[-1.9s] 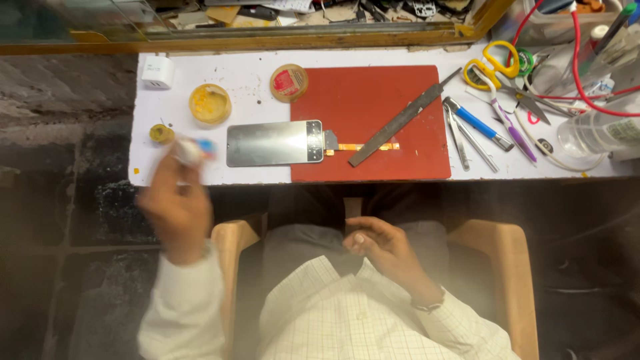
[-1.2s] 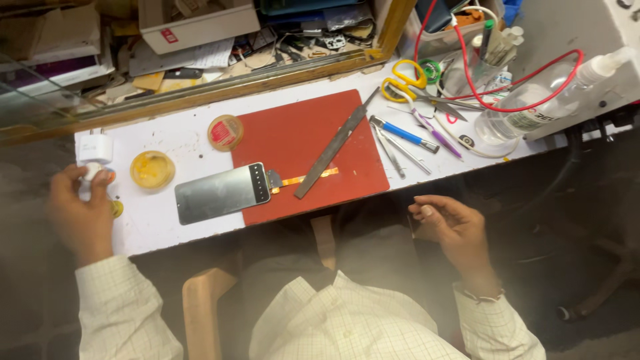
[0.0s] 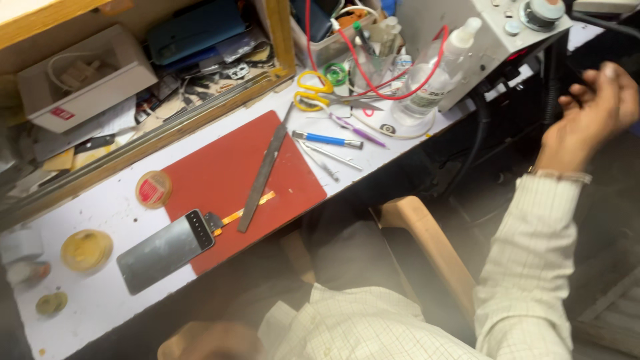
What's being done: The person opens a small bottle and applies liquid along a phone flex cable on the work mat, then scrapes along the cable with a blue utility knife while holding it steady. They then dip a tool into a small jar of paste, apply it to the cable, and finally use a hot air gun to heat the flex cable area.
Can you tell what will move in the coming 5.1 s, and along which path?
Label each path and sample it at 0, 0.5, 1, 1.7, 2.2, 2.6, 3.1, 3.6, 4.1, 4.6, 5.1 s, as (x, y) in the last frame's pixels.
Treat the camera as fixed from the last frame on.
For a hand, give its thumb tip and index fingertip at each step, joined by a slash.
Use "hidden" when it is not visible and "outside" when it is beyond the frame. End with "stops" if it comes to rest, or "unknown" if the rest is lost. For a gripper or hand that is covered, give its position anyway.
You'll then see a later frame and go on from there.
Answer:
left hand: (256, 336)/(257, 325) (248, 296)/(238, 295) (273, 274)/(265, 272) (263, 247)/(251, 234) (260, 244)/(250, 231) (259, 243)/(250, 231) (260, 244)/(251, 232) stops

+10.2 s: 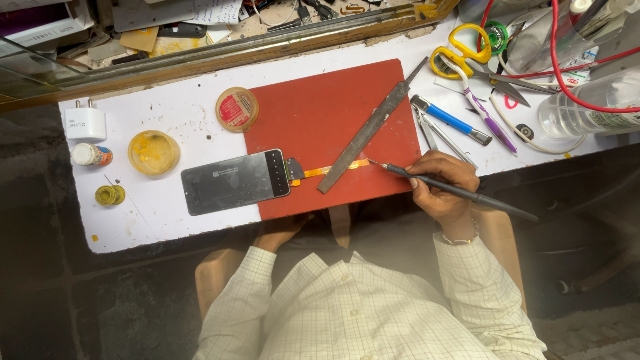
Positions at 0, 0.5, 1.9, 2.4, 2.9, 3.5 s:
black soldering iron: (452, 189) (452, 189) (452, 191) (459, 185) outside outside
left hand: (314, 213)/(306, 197) (314, 214)/(306, 198) (314, 214)/(306, 197) (310, 211)/(300, 192) (303, 199)/(297, 197) (296, 193)/(290, 194)
right hand: (412, 176)/(412, 168) (413, 177)/(412, 168) (411, 179)/(411, 171) (424, 176)/(426, 168) outside outside

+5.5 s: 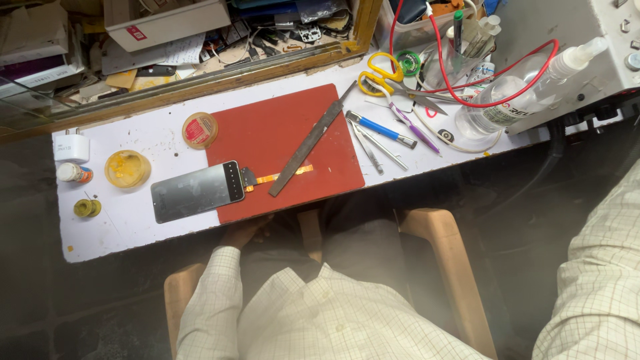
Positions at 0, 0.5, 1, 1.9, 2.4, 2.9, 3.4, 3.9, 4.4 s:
purple and white toothbrush: (403, 116) (403, 116) (403, 116) (403, 116) (403, 116) (402, 108) (413, 118) (412, 108) (418, 160)
left hand: (276, 209)/(271, 211) (277, 209)/(273, 211) (282, 210)/(278, 212) (298, 230)/(290, 211) (295, 231)/(287, 210) (296, 231)/(288, 213) (298, 232)/(292, 216) (322, 246)/(316, 240) (321, 197)/(309, 171)

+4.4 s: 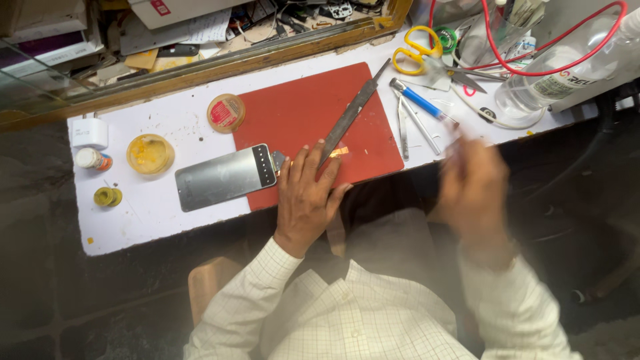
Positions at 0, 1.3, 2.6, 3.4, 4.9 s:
purple and white toothbrush: (455, 140) (367, 192) (466, 90) (471, 103) (471, 103)
blue-handled tool with metal ends: (424, 104) (424, 104) (424, 104) (415, 127) (396, 146)
left hand: (348, 184)/(335, 157) (353, 186)/(340, 153) (356, 186)/(337, 151) (357, 188)/(338, 154) (361, 193)/(344, 157)
right hand: (452, 152)/(451, 136) (376, 230)/(372, 192) (454, 110)/(459, 93) (428, 137)/(418, 120) (382, 158)/(378, 150)

